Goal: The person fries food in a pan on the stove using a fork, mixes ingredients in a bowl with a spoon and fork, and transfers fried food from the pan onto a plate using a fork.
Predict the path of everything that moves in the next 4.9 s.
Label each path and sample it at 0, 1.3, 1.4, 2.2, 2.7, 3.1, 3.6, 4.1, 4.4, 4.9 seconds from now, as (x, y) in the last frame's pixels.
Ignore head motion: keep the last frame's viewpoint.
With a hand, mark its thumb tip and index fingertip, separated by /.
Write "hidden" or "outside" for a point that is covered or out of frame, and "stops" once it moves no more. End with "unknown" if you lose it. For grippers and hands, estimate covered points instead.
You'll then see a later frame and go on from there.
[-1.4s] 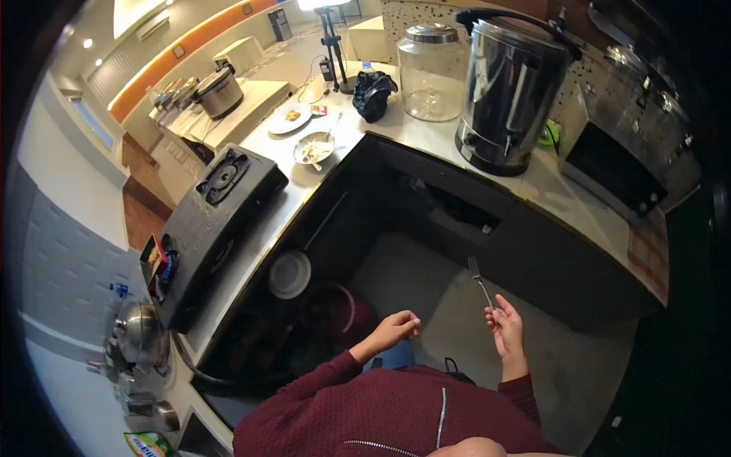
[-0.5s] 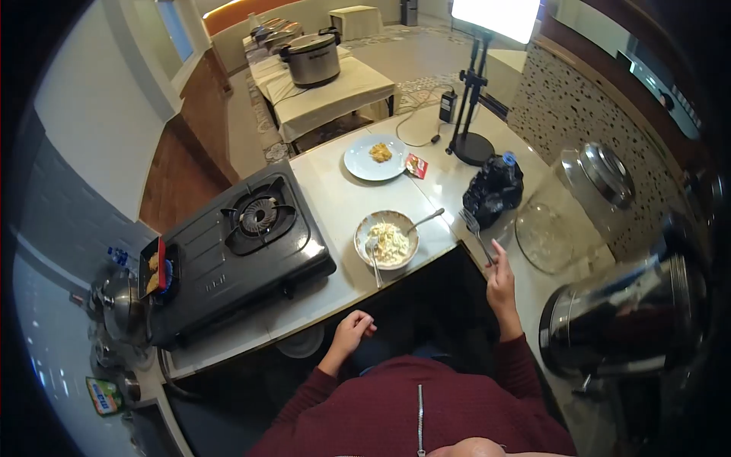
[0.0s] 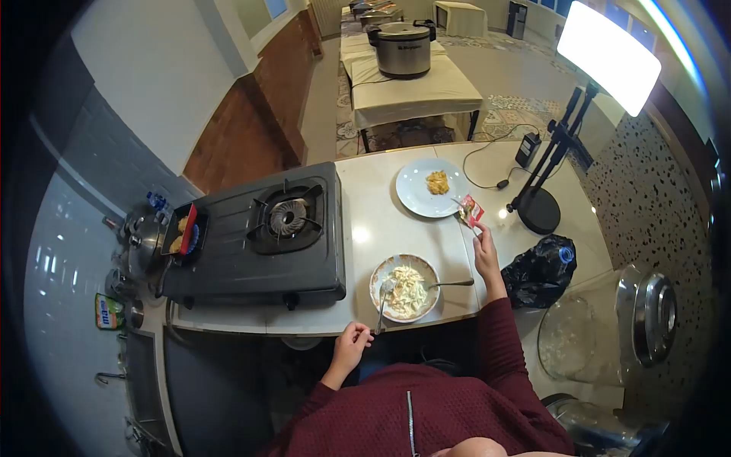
metal fork: (469, 223) (442, 227) stops
metal fork: (447, 284) (433, 279) (429, 275) (426, 285) (420, 286) (427, 291) (421, 285) (422, 283) (425, 289) (426, 282)
metal spoon: (383, 305) (380, 282) (375, 278) (368, 283) (392, 287) (382, 286) (370, 283) (381, 284) (379, 287) (372, 277)
left hand: (367, 330)/(368, 331) (374, 301)/(379, 290) (372, 286)/(372, 277) (363, 273)/(366, 268) (385, 282)/(386, 272) (375, 276)/(377, 269) (361, 273)/(365, 267) (372, 280)/(376, 273) (372, 279)/(374, 272) (363, 271)/(364, 263)
right hand: (477, 239)/(477, 225) (449, 272)/(442, 274) (445, 268)/(442, 271) (446, 280)/(440, 282) (430, 284)/(429, 284) (438, 281)/(436, 285) stops

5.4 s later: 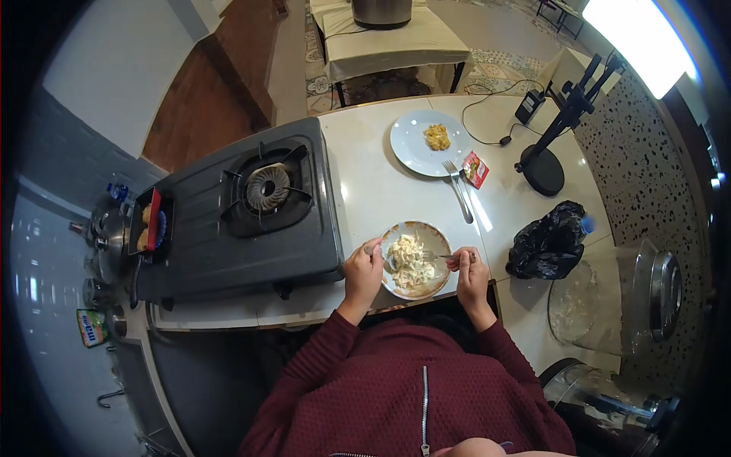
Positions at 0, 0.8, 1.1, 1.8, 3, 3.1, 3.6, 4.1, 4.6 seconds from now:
metal spoon: (385, 259) (390, 250) (383, 256) (385, 244) (388, 274) (390, 267) (384, 250) (384, 249) (390, 265)
left hand: (376, 249)/(379, 243) (383, 247)/(386, 235) (376, 246)/(378, 238) (376, 236)/(377, 227) (382, 252)/(383, 246) (386, 255)/(387, 249) (374, 238)/(376, 231) (374, 240)/(375, 231) (380, 249)/(384, 243)

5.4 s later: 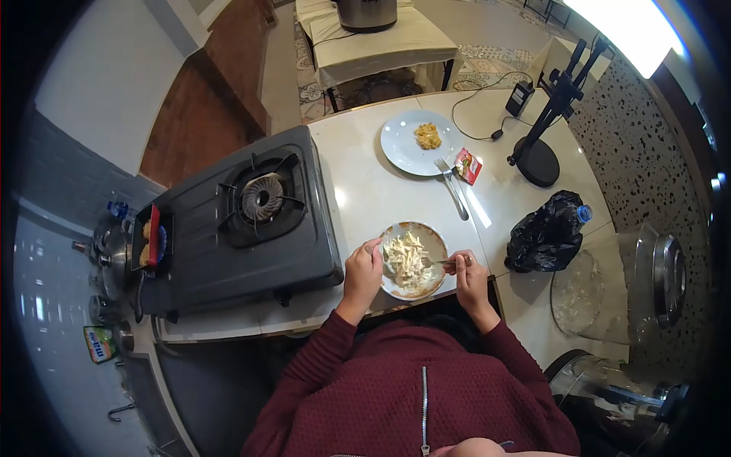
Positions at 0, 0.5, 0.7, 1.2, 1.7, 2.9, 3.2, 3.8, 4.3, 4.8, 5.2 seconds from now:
metal fork: (442, 262) (449, 255) (448, 246) (431, 253) (439, 270) (446, 263) (445, 250) (444, 263) (423, 262) (445, 265) (451, 257)
metal spoon: (385, 262) (372, 253) (376, 246) (376, 250) (384, 273) (379, 262) (377, 246) (379, 263) (383, 263) (387, 274) (384, 259)
left hand: (376, 249)/(378, 243) (359, 239)/(362, 229) (364, 240)/(364, 227) (369, 247)/(368, 235) (374, 257)/(376, 250) (368, 248)/(371, 239) (364, 237)/(365, 224) (367, 251)/(368, 243) (372, 251)/(372, 240) (377, 257)/(379, 249) (367, 244)/(370, 235)
right hand: (459, 256)/(452, 260) (472, 255)/(465, 256) (467, 252)/(461, 251) (449, 257)/(446, 256) (458, 257)/(452, 264) (467, 254)/(458, 260) (466, 245)/(459, 250) (458, 256)/(454, 258) (437, 264)/(435, 263) (463, 252)/(458, 259) (473, 245)/(463, 252)

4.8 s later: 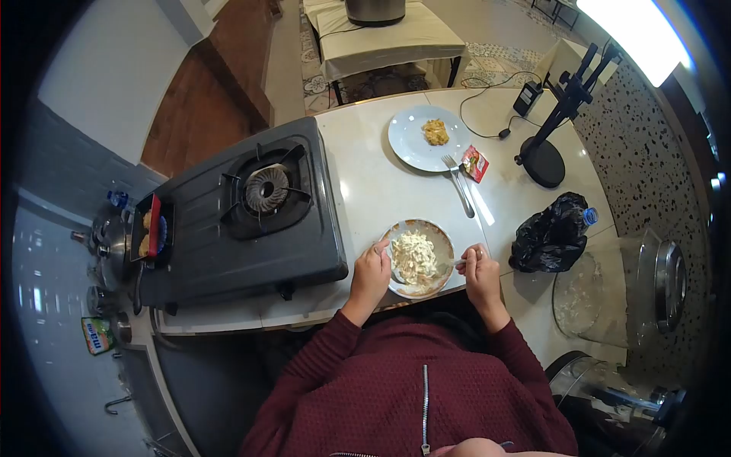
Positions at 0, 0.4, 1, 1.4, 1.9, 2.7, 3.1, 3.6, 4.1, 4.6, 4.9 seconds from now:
metal fork: (452, 263) (458, 254) (442, 249) (442, 249) (459, 240) (451, 249) (437, 244) (459, 256) (453, 259) (451, 251) (450, 266)
metal spoon: (393, 270) (391, 255) (399, 248) (408, 250) (388, 248) (388, 251) (388, 242) (383, 250) (386, 252) (389, 259) (390, 266)
left hand: (384, 252)/(385, 244) (375, 239)/(378, 229) (387, 239)/(388, 225) (401, 242)/(404, 229) (381, 242)/(381, 228) (377, 235)/(379, 224) (376, 230)/(377, 217) (377, 240)/(379, 231) (372, 237)/(376, 229) (383, 246)/(384, 236) (381, 255)/(384, 243)
right hand: (471, 250)/(465, 256) (481, 243)/(471, 250) (452, 245)/(451, 246) (454, 253)/(453, 251) (474, 242)/(472, 242) (467, 246)/(461, 249) (458, 249)/(455, 249) (472, 244)/(472, 248) (477, 250)/(467, 255) (468, 247)/(463, 248) (468, 258)/(460, 264)

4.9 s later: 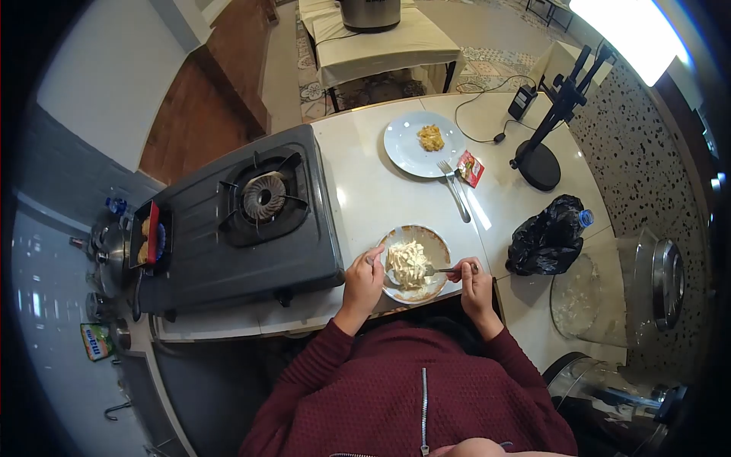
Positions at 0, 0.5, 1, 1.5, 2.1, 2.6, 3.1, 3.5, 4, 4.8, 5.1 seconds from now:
metal fork: (455, 191) (455, 191) (455, 191) (455, 191) (455, 191) (458, 194) (400, 226) (320, 269) (192, 336) (116, 295) (108, 277)
metal fork: (447, 271) (447, 253) (442, 259) (451, 256) (457, 267) stops
metal spoon: (387, 272) (379, 255) (385, 258) (395, 269) (400, 303) stops
left hand: (377, 261)/(381, 250) (367, 247)/(369, 236) (379, 255)/(380, 244) (392, 299)/(404, 284) (391, 345)/(393, 329) (366, 419)/(364, 411) (334, 456)/(333, 449) outside outside (137, 336)/(144, 328) (129, 313)/(145, 310)
right hand: (464, 263)/(456, 268) (471, 255)/(463, 257) (464, 260)/(460, 260) (473, 257)/(466, 259) (472, 248)/(475, 246) (465, 208)/(473, 204) (484, 189)/(477, 187) (407, 303)/(405, 314) (208, 351)/(221, 350) (118, 295)/(125, 294) (109, 273)/(116, 275)

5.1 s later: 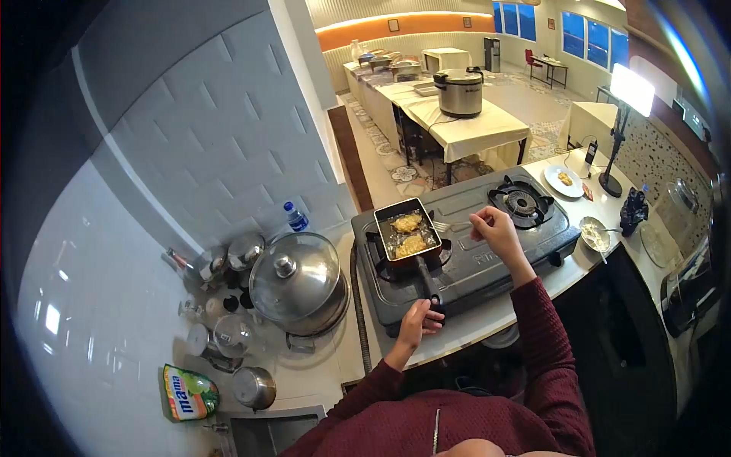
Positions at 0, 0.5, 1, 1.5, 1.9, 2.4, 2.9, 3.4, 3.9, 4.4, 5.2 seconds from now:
metal fork: (459, 225) (430, 213) (428, 223) (414, 210) (410, 204) (413, 208) (416, 213) (429, 222) (428, 232) (416, 225) (418, 217)
golden vegetable fritter: (407, 223) (407, 223) (405, 220) (398, 214) (396, 210) (396, 217) stops
golden vegetable fritter: (411, 244) (411, 244) (411, 244) (411, 244) (411, 244) (411, 244) (411, 244) (411, 244) (402, 242) (395, 231) (397, 240)
right hand: (472, 217)/(475, 223) (440, 210)/(445, 216) (437, 222)/(440, 225) (423, 205)/(427, 209) (420, 199)/(423, 198) (427, 202)/(426, 201) (427, 204)/(427, 204) (436, 201)/(441, 203) (445, 210)/(445, 214) (428, 203)/(428, 207) (434, 201)/(430, 206)

